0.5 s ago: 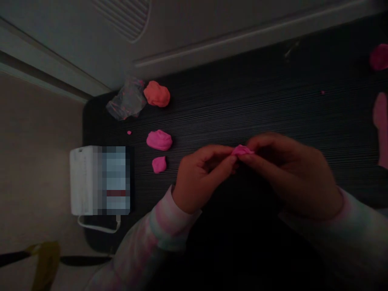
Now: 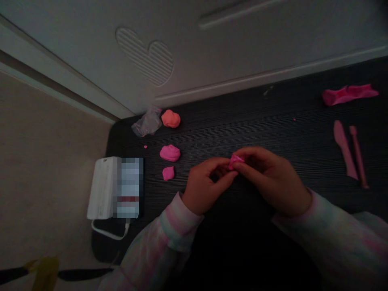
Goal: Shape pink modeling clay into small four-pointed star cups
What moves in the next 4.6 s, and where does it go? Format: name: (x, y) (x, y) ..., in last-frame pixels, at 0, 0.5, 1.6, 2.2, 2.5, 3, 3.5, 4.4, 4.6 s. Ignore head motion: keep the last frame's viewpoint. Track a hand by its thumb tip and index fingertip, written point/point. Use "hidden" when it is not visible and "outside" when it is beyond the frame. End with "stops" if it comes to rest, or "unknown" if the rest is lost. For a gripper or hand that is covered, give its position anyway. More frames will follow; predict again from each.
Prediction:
pink clay piece: (236, 161) (242, 159) (239, 168) (262, 148) (261, 148) (265, 151) (258, 158) (254, 138) (262, 137)
small pink clay lump: (169, 173) (169, 171) (219, 173) (203, 178) (178, 177) (171, 171) (169, 172) (166, 174) (166, 174)
left hand: (236, 175)/(236, 165) (183, 171)/(180, 163) (229, 176)/(227, 179) (213, 185)/(206, 184) (175, 181)/(179, 175) (166, 172)/(171, 167) (190, 169)/(195, 160) (263, 139)/(260, 137) (271, 137)/(263, 133)
right hand: (234, 165)/(233, 156) (239, 159)/(244, 156) (229, 179)/(227, 168) (254, 147)/(254, 138) (254, 149)/(248, 148) (256, 149)/(247, 146) (254, 155)/(246, 142) (257, 148)/(256, 127) (261, 144)/(257, 128)

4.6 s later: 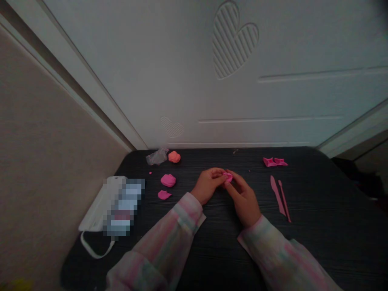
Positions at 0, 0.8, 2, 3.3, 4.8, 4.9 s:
pink clay piece: (227, 177) (211, 188) (210, 192) stops
left hand: (231, 178)/(228, 175) (211, 192)/(212, 186) (211, 193)/(211, 190) (209, 191)/(210, 189) stops
right hand: (226, 181)/(225, 172) (212, 188)/(211, 186) (212, 192)/(211, 192) (212, 193)/(211, 193) (215, 192)/(214, 194) (215, 191)/(215, 193)

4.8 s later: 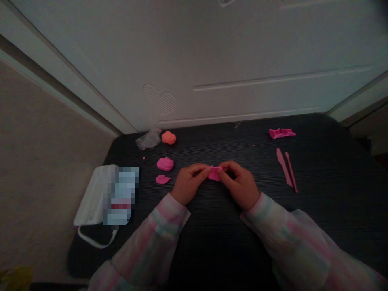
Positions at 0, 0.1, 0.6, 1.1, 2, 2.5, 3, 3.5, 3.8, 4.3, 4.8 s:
pink clay piece: (215, 172) (214, 173) (214, 173) (214, 174) (216, 174) (209, 170) (210, 172) (129, 205) (83, 227) (74, 233) (65, 239)
left hand: (211, 170)/(214, 171) (210, 170)/(214, 170) (213, 173)/(212, 170) (212, 173)/(213, 172) (212, 174)/(215, 180) (206, 168)/(208, 168) (206, 168)/(209, 171) (115, 206)/(123, 201) (62, 233)/(77, 225) unknown
right hand: (218, 171)/(217, 173) (218, 171)/(218, 173) (219, 171)/(218, 173) (218, 171)/(218, 173) (215, 175)/(214, 172) (216, 180)/(214, 180) (221, 168)/(220, 168) (190, 163)/(190, 166) (138, 161)/(142, 162) (141, 162)/(147, 162) (141, 161)/(148, 160)

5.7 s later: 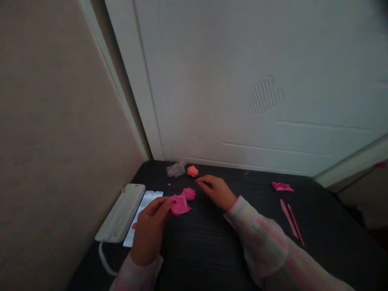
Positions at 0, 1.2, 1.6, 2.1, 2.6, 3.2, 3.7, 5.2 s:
pink clay piece: (178, 205) (237, 206) (237, 204) (232, 203) (232, 206) (238, 207) (240, 204) (243, 204)
left hand: (174, 201)/(175, 201) (238, 206)/(238, 208) (237, 206)/(237, 199) (238, 206)/(235, 200) (237, 208)/(231, 197) (206, 206)/(208, 193) (188, 215)/(190, 209) (187, 208)/(186, 204)
right hand: (199, 184)/(194, 184) (241, 208)/(236, 205) (242, 205)/(239, 203) (239, 209)/(233, 205) (236, 213)/(233, 201) (239, 207)/(237, 207) (240, 206)/(237, 203) (246, 206)/(240, 202)

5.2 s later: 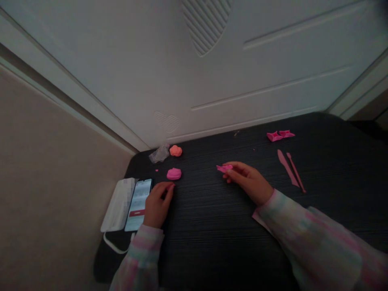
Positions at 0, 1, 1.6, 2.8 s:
pink clay piece: (225, 169) (232, 173) (229, 172) (226, 171)
left hand: (174, 188)/(174, 185) (214, 178)/(212, 166) (232, 177)/(234, 169) (230, 176)/(228, 167)
right hand: (225, 170)/(223, 168) (228, 172)/(227, 168) (231, 171)/(221, 160) (230, 170)/(231, 172)

